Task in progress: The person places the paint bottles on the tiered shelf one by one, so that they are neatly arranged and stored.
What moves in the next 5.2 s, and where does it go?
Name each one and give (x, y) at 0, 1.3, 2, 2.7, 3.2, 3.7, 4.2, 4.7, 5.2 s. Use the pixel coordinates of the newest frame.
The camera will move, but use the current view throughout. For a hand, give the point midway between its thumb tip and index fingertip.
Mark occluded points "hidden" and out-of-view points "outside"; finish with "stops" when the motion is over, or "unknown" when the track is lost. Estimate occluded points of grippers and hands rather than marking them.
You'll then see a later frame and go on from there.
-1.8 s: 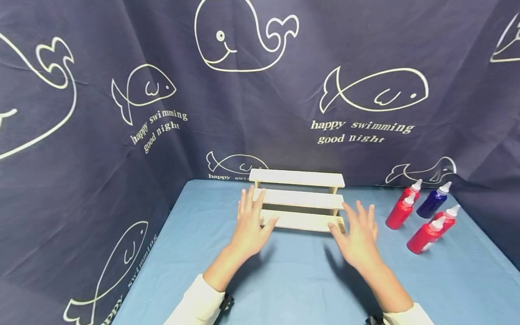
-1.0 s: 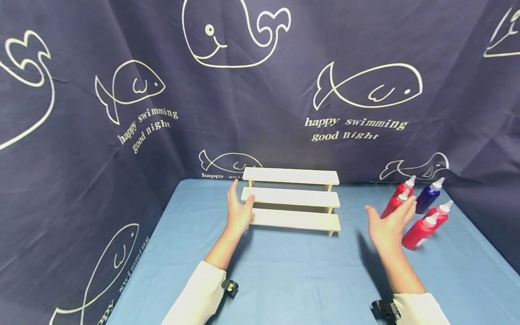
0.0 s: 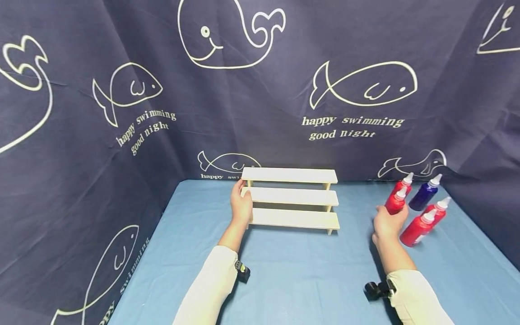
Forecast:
red paint bottle: (395, 204) (367, 195) (359, 187) (335, 186) (326, 184) (322, 184) stops
right hand: (399, 205) (371, 192) (366, 183) (344, 184) (334, 183) (330, 182) (329, 185) (332, 186) (346, 190)

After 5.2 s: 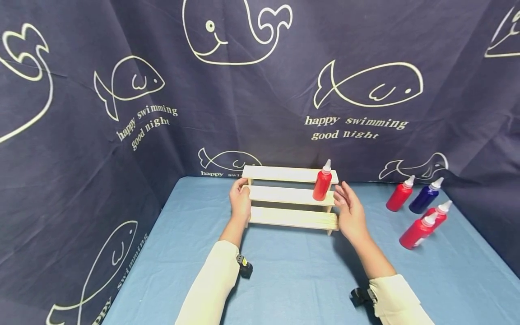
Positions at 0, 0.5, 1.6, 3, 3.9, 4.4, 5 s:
red paint bottle: (417, 233) (417, 233) hidden (410, 230) (376, 215) (361, 210) (343, 208)
right hand: (347, 191) (354, 199) (416, 204) (416, 220) (385, 207) (369, 202) (353, 203)

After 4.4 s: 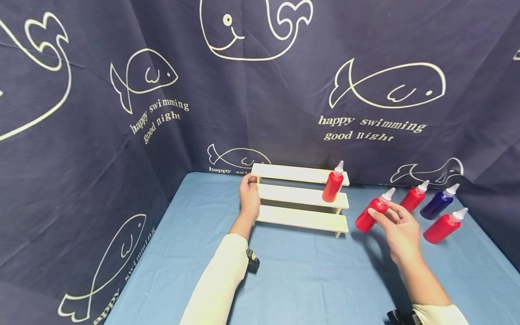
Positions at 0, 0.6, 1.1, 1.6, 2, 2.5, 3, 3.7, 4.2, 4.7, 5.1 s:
red paint bottle: (373, 213) (354, 210) (345, 210) (334, 209) (328, 207) (324, 203) (317, 201) (310, 192) (306, 186) (302, 183) (302, 182)
right hand: (381, 205) (365, 206) (355, 206) (345, 207) (337, 208) (331, 205) (323, 201) (317, 188) (315, 182) stops

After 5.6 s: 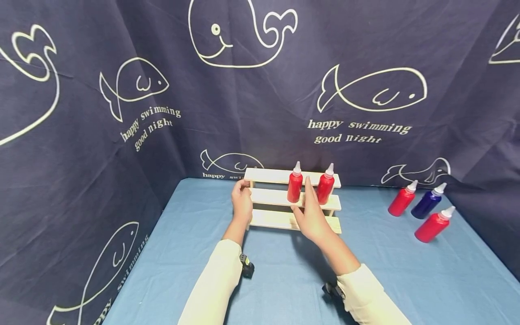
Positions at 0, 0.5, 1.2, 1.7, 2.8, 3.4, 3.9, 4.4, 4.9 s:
red paint bottle: (433, 226) (433, 226) (433, 226) (433, 226) hidden (432, 227) (432, 225) (418, 220) (402, 217)
right hand: (306, 192) (315, 200) (357, 195) (377, 194) (458, 199) (453, 212) (443, 216) (435, 208) (416, 206)

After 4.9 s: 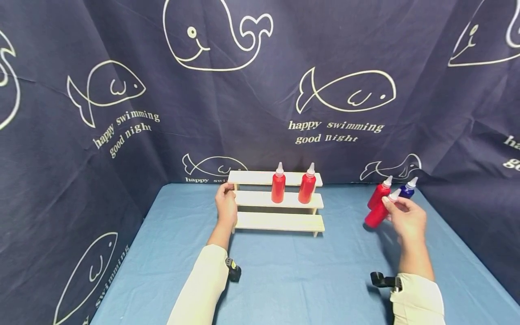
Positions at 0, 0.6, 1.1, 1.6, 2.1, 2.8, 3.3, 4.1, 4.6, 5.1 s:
red paint bottle: (379, 211) (368, 212) (349, 211) (334, 210) (321, 211) (302, 211) (287, 209) (272, 207) (269, 204) (260, 202)
right hand: (392, 201) (380, 198) (359, 200) (344, 198) (333, 199) (313, 206) (299, 207) (283, 205) (280, 203) (266, 201)

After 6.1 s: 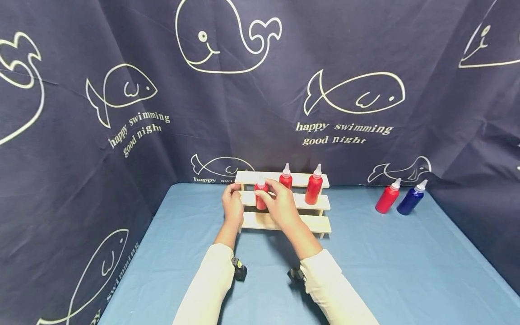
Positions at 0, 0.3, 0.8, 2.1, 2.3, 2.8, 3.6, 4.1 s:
right hand: (264, 188) (261, 185) (259, 185) (262, 191) (262, 192) (265, 197) (260, 211) (256, 208)

